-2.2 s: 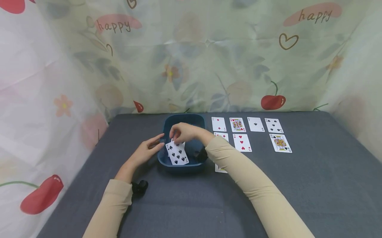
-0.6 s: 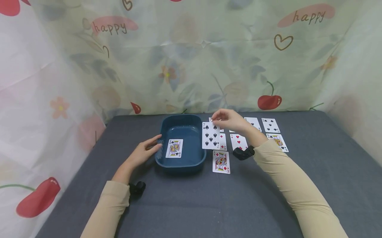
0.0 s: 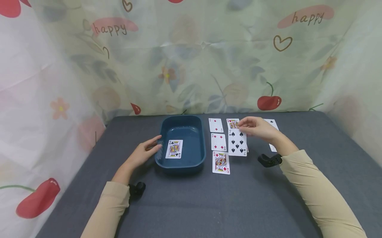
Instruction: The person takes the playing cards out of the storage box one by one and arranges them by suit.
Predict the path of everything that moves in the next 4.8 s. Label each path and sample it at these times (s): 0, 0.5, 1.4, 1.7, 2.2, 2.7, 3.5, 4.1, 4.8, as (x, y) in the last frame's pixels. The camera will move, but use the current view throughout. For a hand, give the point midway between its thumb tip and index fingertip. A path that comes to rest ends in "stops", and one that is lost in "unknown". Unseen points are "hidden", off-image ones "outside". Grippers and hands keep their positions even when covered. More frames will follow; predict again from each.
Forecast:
eight of spades card: (238, 142) (266, 152) (288, 165) stops
right hand: (237, 128) (263, 136) (281, 149) (281, 149) (272, 141) (231, 134) (178, 127) (171, 135) (175, 143)

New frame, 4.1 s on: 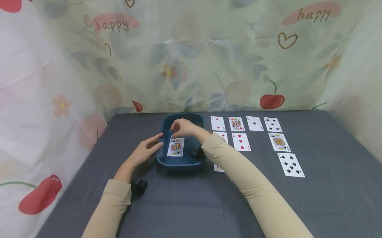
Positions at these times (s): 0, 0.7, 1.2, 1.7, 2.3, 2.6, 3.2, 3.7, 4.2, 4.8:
king of clubs card: (176, 147) (176, 147) (175, 151) (173, 142) (182, 137) (189, 135) (202, 133) (220, 131) (242, 131) (259, 136)
right hand: (173, 133) (176, 141) (177, 143) (174, 133) (182, 127) (190, 124) (204, 122) (222, 120) (242, 121) (260, 126)

